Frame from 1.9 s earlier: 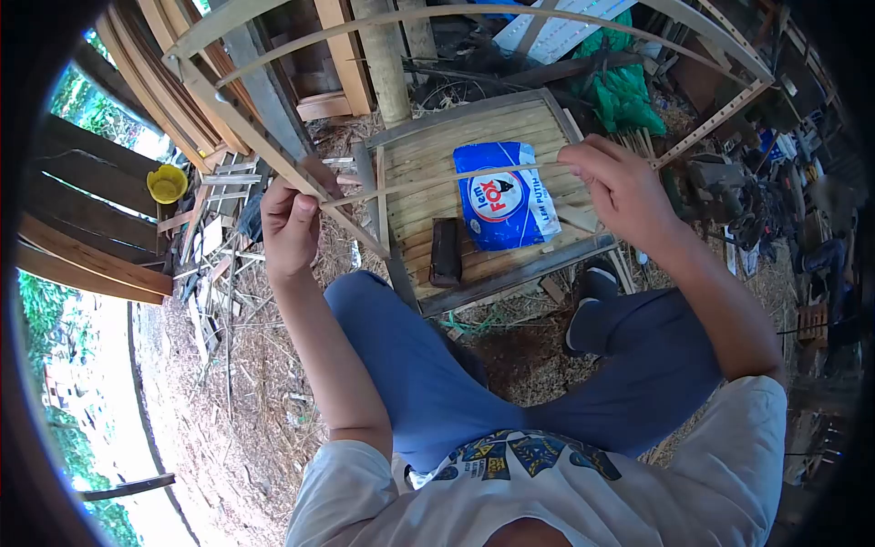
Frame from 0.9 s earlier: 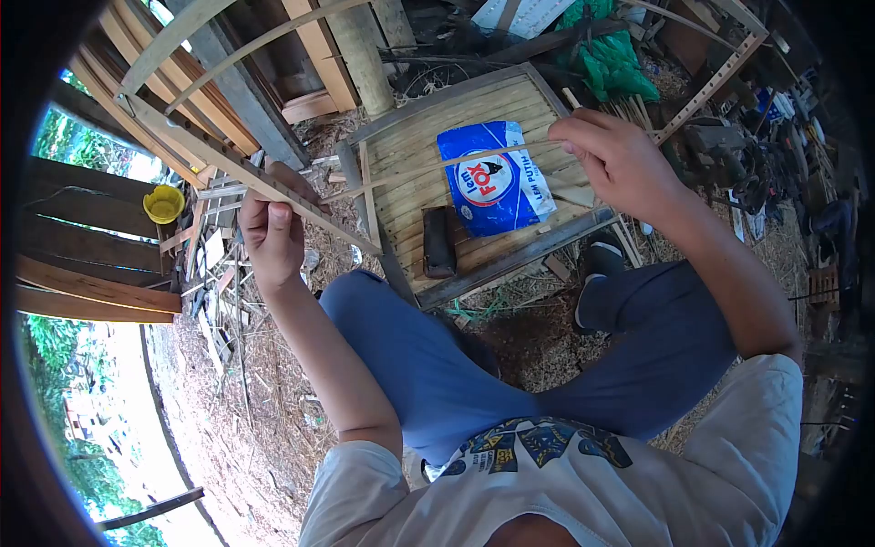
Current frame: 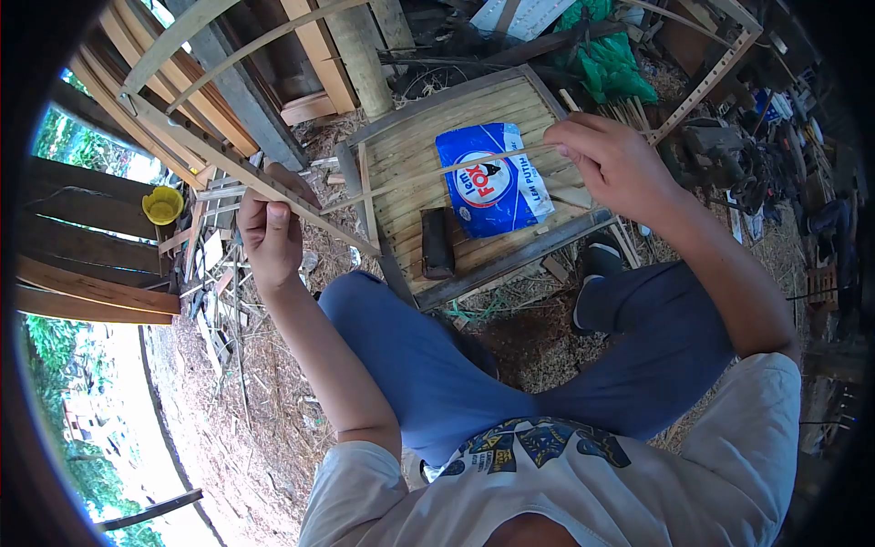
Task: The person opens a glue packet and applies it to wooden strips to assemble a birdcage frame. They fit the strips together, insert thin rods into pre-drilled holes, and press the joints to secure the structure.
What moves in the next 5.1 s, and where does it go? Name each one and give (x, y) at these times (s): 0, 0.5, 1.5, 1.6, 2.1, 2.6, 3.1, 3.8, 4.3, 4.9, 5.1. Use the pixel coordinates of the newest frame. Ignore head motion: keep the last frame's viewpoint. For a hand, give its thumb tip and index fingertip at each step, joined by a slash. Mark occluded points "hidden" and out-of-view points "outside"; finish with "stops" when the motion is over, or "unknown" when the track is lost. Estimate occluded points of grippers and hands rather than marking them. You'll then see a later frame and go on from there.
wooden birdcage frame: (294, 23) (369, 11) outside outside outside outside outside outside outside outside outside
thin bamboo rod: (451, 168) (451, 160) (490, 163) (475, 99) hidden (765, 7) (765, 9) (768, 16) hidden hidden hidden
left hand: (277, 207)/(290, 203) (276, 206)/(291, 202) (278, 195)/(289, 194) (278, 198)/(286, 195) (280, 189)/(286, 196) (281, 191)/(287, 200) (281, 190)/(289, 199) (281, 187)/(281, 183) (499, 116)/(485, 64) outside outside
right hand: (572, 151)/(550, 139) (569, 151)/(549, 139) (590, 153)/(582, 138) (616, 132)/(616, 116) (791, 61)/(783, 46) (723, 79)/(725, 61) (727, 65)/(722, 53) (729, 58)/(724, 57) (731, 57)/(725, 52) (742, 65)/(731, 56) (739, 64)/(728, 50)

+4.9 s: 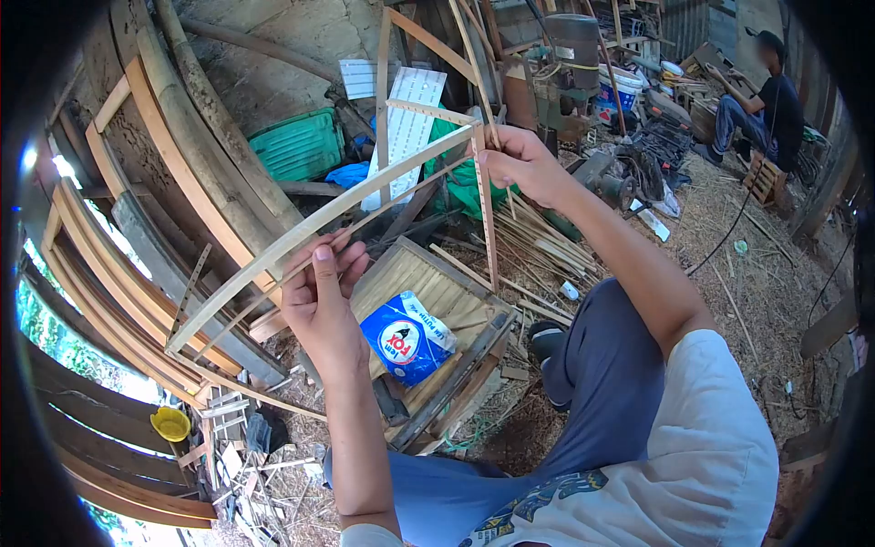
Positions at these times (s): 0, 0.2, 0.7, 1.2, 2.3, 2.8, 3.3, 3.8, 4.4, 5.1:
wooden birdcage frame: (332, 211) (330, 212) (330, 211) (330, 210) (318, 216) (315, 215) (325, 208) (326, 205) (305, 224) (276, 243)
thin bamboo rod: (479, 79) (478, 79) (479, 79) (479, 79) (464, 80) (461, 77) (451, 72) (481, 90) (469, 67) (472, 49)
left hand: (318, 251)/(326, 236) (317, 249)/(326, 236) (316, 250)/(322, 237) (317, 245)/(325, 233) (307, 250)/(314, 236) (314, 244)/(321, 228) (437, 170)/(433, 157) (437, 163)/(435, 157) (433, 193)/(412, 172) (181, 375)/(176, 355)
right hand: (479, 157)/(471, 157) (478, 158)/(468, 155) (478, 154)/(467, 156) (477, 155)/(467, 154) (471, 156)/(463, 161) (469, 154)/(460, 159) (470, 153)/(464, 158) (473, 155)/(475, 153) (470, 150)/(463, 145) (470, 139)/(466, 144)

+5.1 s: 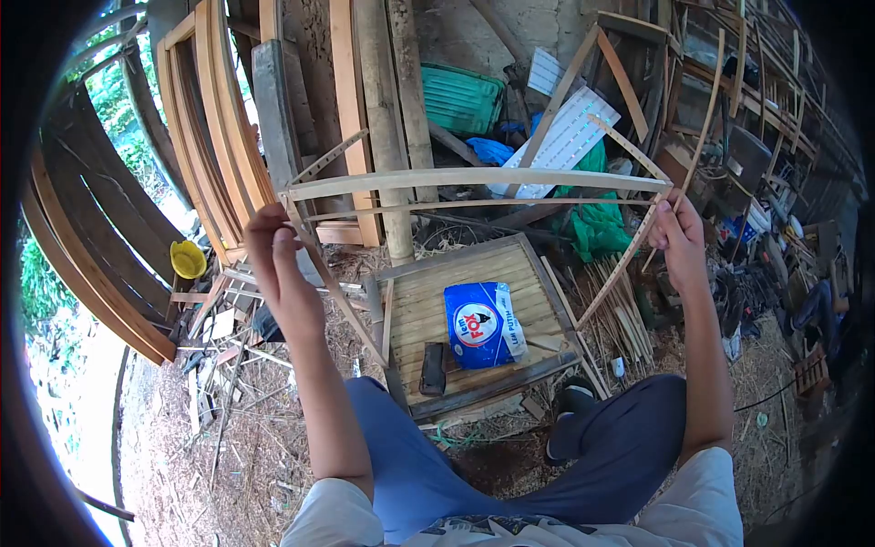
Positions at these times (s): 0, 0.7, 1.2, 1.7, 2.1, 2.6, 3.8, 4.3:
wooden birdcage frame: (479, 176) (479, 180) (482, 177) (508, 185) (501, 184) (476, 183) (509, 180) (522, 110)
thin bamboo rod: (704, 134) (693, 131) (701, 130) (683, 132) (688, 130) (674, 120) (683, 172) (723, 152)
left hand: (278, 233)/(284, 211) (319, 240)/(309, 201) (334, 237)/(329, 204) (305, 237)/(302, 210) (326, 244)/(315, 210) (317, 244)/(317, 208) (353, 314)/(358, 312) (339, 275)/(348, 277)
right hand: (662, 202)/(656, 203) (664, 203)/(653, 201) (667, 203)/(655, 202) (663, 211)/(653, 207) (661, 209)/(653, 211) (657, 204)/(644, 203) (653, 222)/(638, 228) (688, 199)/(664, 206)

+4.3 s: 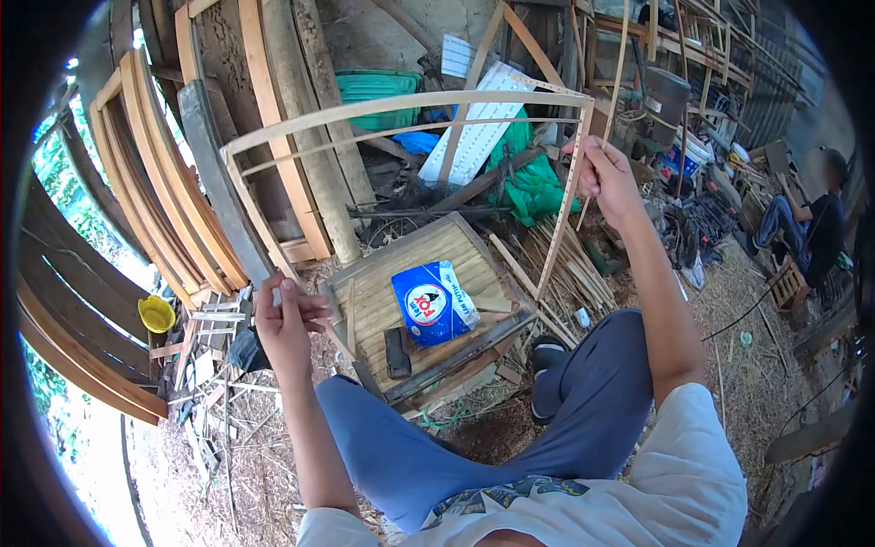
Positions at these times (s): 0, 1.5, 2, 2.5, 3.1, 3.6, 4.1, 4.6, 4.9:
wooden birdcage frame: (407, 100) (424, 129) (384, 221) (395, 228) stops
thin bamboo rod: (615, 89) (478, 254) (500, 207) (493, 187) (464, 198) (455, 205) (449, 210) stops
left hand: (284, 280)/(293, 281) (258, 75)/(243, 85) (265, 100)/(254, 104) (271, 130)/(263, 122) (268, 142)/(261, 135) (292, 165)/(266, 155) (381, 212)/(378, 199) stops
right hand: (589, 140)/(568, 152) (492, 264)/(490, 272) (515, 227)/(511, 233) (491, 231)/(486, 228) (449, 254)/(448, 250) (444, 256)/(444, 253) (439, 262)/(442, 258) (434, 266)/(436, 263) (432, 268)/(435, 265)

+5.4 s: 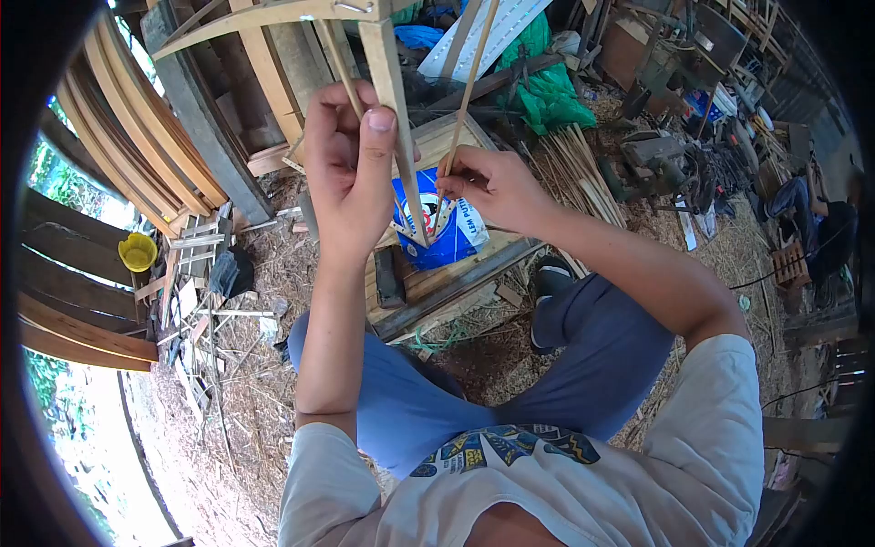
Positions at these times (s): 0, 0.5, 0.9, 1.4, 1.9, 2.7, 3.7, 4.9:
wooden birdcage frame: (399, 137) (383, 135) (377, 177) (399, 216) (433, 216) (436, 213) (433, 216) (430, 228)
thin bamboo rod: (466, 98) (600, 92) hidden hidden hidden hidden hidden hidden
thin bamboo rod: hidden hidden hidden hidden (559, 184) (559, 184) (557, 202) (603, 173)
left hand: (381, 109)/(373, 96) (429, 153)/(361, 97) (473, 248)/(399, 199) (513, 287)/(520, 264) (519, 270)/(531, 246) (518, 258)/(526, 239) (518, 256)/(525, 240) (518, 248)/(519, 236)
right hand: (446, 184)/(446, 177) (598, 76)/(586, 75) (584, 210)/(586, 209) (580, 216)/(582, 206) (582, 209)/(585, 199) (574, 212)/(575, 208) (568, 217)/(570, 216) (616, 164)/(617, 153)

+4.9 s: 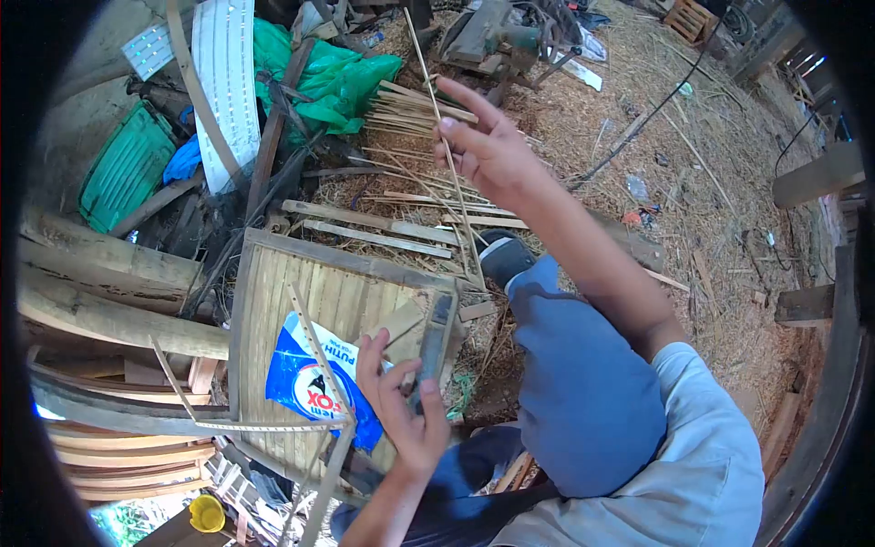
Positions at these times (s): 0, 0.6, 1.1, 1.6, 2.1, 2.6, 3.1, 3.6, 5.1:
wooden birdcage frame: (325, 490) outside outside outside outside outside outside (291, 447) (323, 454)
thin bamboo rod: (443, 139) (296, 432) (319, 544) (255, 538) (254, 520) (186, 490) (272, 167) (350, 165) (318, 249)
left hand: (426, 380)/(414, 362) outside outside outside outside unknown
right hand: (446, 122)/(434, 100) outside outside outside outside outside (173, 282)/(229, 257) (325, 238)/(336, 229) (331, 317)/(333, 279)

